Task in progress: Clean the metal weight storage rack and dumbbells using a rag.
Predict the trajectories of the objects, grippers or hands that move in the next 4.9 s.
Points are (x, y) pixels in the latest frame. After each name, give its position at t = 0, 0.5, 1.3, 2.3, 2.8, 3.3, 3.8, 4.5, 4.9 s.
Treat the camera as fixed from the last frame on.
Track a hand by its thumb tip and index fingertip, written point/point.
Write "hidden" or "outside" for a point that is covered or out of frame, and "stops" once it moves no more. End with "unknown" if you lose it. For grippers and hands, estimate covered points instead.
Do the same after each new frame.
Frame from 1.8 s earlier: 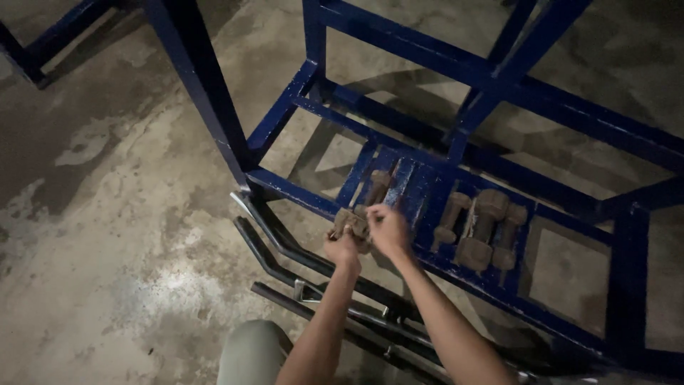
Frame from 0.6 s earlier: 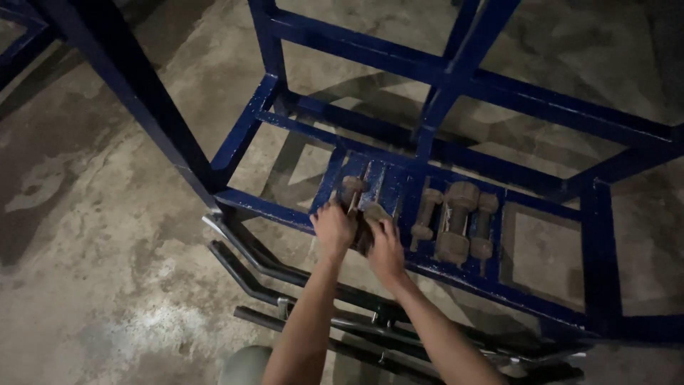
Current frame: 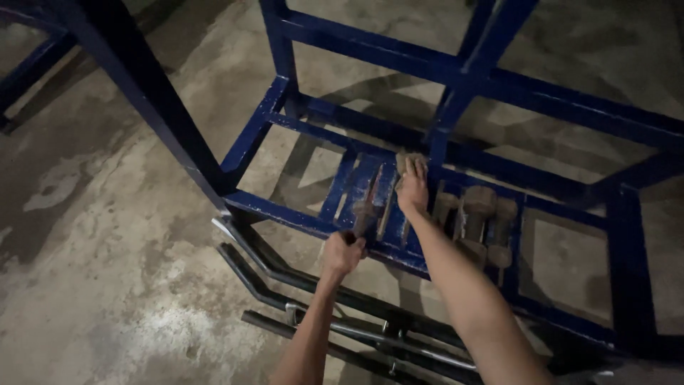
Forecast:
gray-brown rag: (408, 164) (381, 199) (328, 181) (361, 218) (385, 249) (411, 284) (336, 222) (276, 212) (301, 222)
small rusty dumbbell: (360, 226) (352, 230) (316, 220) (332, 217) (416, 221) (421, 215) (423, 226) stops
left hand: (362, 235)/(359, 242) (353, 244)/(351, 246) (319, 232)/(321, 233) (337, 230)/(335, 235) (421, 236)/(407, 241) (423, 223)/(408, 229) (330, 226)/(320, 221) (296, 220)/(278, 208) (322, 232)/(304, 221)
right hand: (403, 174)/(406, 156) (386, 216)/(378, 197) (330, 192)/(318, 182) (362, 232)/(356, 218) (410, 305)/(390, 297) (415, 286)/(417, 272) (357, 234)/(345, 217) (345, 246)/(345, 218) (350, 241)/(343, 225)

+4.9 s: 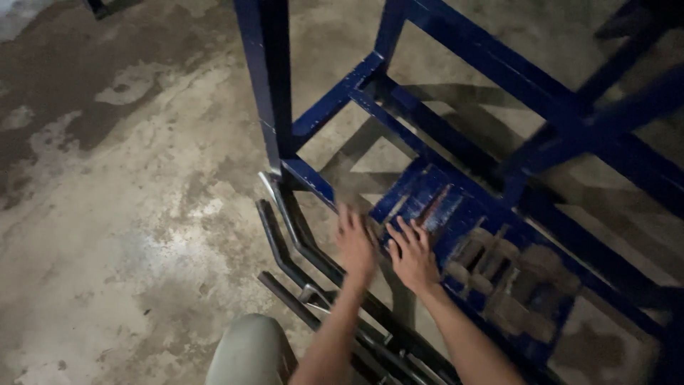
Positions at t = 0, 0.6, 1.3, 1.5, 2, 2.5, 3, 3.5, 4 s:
gray-brown rag: (351, 206) (304, 162) (351, 204) (311, 173) (342, 202) (336, 209) (298, 180) (364, 244) (324, 201)
left hand: (368, 224)/(354, 207) (315, 169)/(311, 159) (362, 211)/(356, 202) (325, 179)/(317, 171) (356, 213)/(345, 204) (342, 213)/(323, 210) (310, 184)/(287, 178) (371, 248)/(353, 245) (335, 206)/(309, 199)
right hand: (391, 243)/(389, 225) (383, 249)/(383, 225) (387, 252)/(386, 229) (383, 250)/(385, 226) (384, 254)/(383, 228) (381, 255)/(377, 227) (374, 255)/(375, 227) (387, 244)/(393, 221) (392, 238)/(390, 216)

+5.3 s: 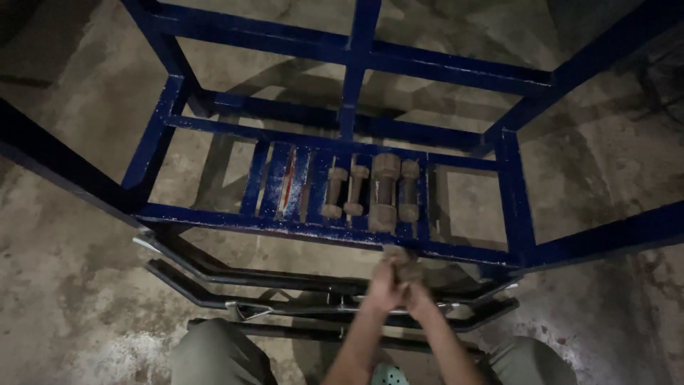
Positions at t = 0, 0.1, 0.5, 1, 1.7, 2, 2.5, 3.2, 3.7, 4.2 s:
gray-brown rag: (402, 266) (390, 265) (374, 225) (372, 220) (325, 219) (335, 207) (287, 249) (283, 245) (296, 245) (282, 265)
small rusty dumbbell: (335, 192) (335, 192) (335, 192) (325, 209) (310, 251) (303, 259) hidden hidden (308, 268) hidden
left hand: (402, 269)/(402, 260) (375, 255)/(391, 256) (349, 225)/(336, 232) (327, 225)/(320, 226) (330, 265)/(323, 259) (312, 255)/(303, 260) (310, 270)/(301, 272) (306, 276)/(299, 274) (318, 282)/(321, 276) (305, 277)/(301, 262)
right hand: (405, 271)/(399, 271) (402, 268)/(388, 266) (379, 223)/(388, 230) (372, 222)/(387, 212) (319, 243)/(340, 212) (330, 227)/(348, 206) (292, 261)/(288, 232) (280, 249)/(288, 240) (306, 229)/(302, 227) (290, 264)/(284, 257)

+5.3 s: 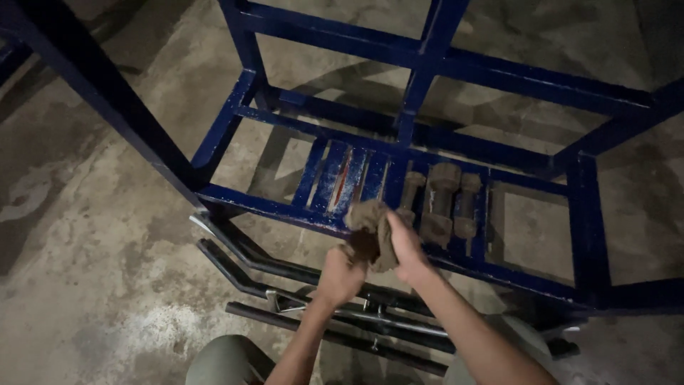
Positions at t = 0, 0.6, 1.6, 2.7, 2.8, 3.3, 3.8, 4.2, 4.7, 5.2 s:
gray-brown rag: (372, 226) (331, 242) (370, 218) (354, 222) (352, 227) (377, 229) (355, 244) (354, 241) (368, 291) (354, 296)
small rusty dumbbell: (360, 248) (314, 247) (361, 246) hidden hidden (336, 239) (346, 241) (343, 240) (342, 247) (336, 245)
left hand: (362, 257)/(364, 257) (321, 231)/(336, 224) (372, 260)/(361, 253) (363, 268)/(357, 268) (368, 269)/(369, 261) (340, 219)/(350, 232) (326, 216)/(352, 220) (326, 222)/(351, 229) (364, 235)/(356, 227) (348, 233)/(339, 240)
right hand: (387, 209)/(371, 214) (337, 249)/(339, 229) (386, 209)/(379, 215) (349, 233)/(347, 230) (346, 242)/(343, 236) (400, 207)/(371, 212) (360, 233)/(348, 225) (341, 250)/(343, 220) (345, 277)/(344, 273) (335, 271)/(337, 251)

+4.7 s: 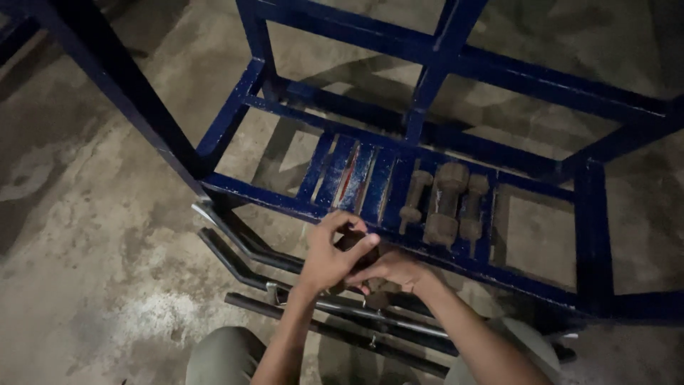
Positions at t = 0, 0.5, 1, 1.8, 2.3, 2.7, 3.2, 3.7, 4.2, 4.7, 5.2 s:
gray-brown rag: (374, 293) (359, 297) (346, 301) (364, 236) (360, 235) (363, 227) (373, 223) (450, 198) (444, 199) (354, 229) (358, 246)
small rusty dumbbell: (353, 249) (345, 247) (341, 255) (349, 235) (324, 207) (334, 177) (332, 179) (339, 185) stops
small rusty dumbbell: (416, 197) (416, 197) (416, 197) (416, 197) (416, 197) (416, 197) (416, 197) (419, 201) (406, 216) (363, 263) (357, 270)
left hand: (373, 237)/(365, 228) (356, 234)/(347, 241) (351, 244)/(346, 248) (340, 232)/(334, 231) (331, 208)/(325, 215) (341, 177)/(330, 181) (337, 181)/(323, 172) (424, 209)/(405, 208) (391, 222)/(381, 212) (369, 268)/(365, 248) (367, 280)/(363, 267)
right hand: (351, 278)/(350, 274) (340, 272)/(343, 252) (340, 278)/(334, 284) (354, 241)/(355, 233) (352, 241)/(360, 227) (359, 238)/(368, 222) (369, 232)/(382, 215) (440, 203)/(461, 190) (451, 193)/(444, 184) (361, 239)/(358, 219) (348, 243)/(346, 236)

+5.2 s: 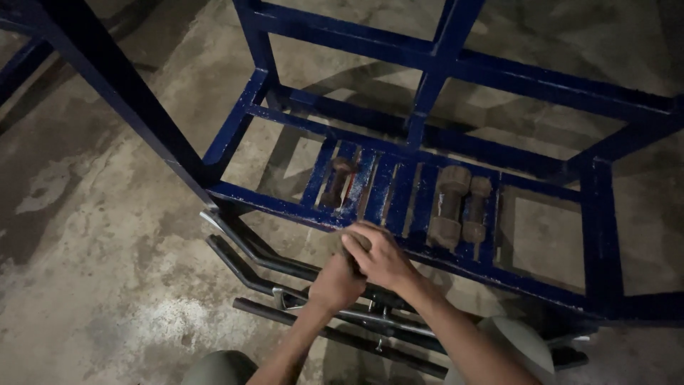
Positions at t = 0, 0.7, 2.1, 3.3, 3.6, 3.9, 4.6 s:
gray-brown rag: (356, 242) (358, 240) (366, 221) (368, 292) (370, 293) (372, 294) (368, 255)
small rusty dumbbell: (352, 262) (354, 261) (363, 245) (348, 254) (342, 234) (344, 241) (335, 238)
left hand: (366, 275)/(363, 263) (373, 276)/(368, 272) (373, 261)/(367, 263) (372, 240)/(351, 235) (365, 219)/(344, 234) (355, 226)/(339, 236) (326, 212)/(312, 226)
right hand: (345, 239)/(345, 232) (356, 234)/(348, 233) (383, 207)/(371, 208) (348, 281)/(343, 268) (336, 270)/(339, 252) (340, 281)/(346, 257) (370, 226)/(357, 233)

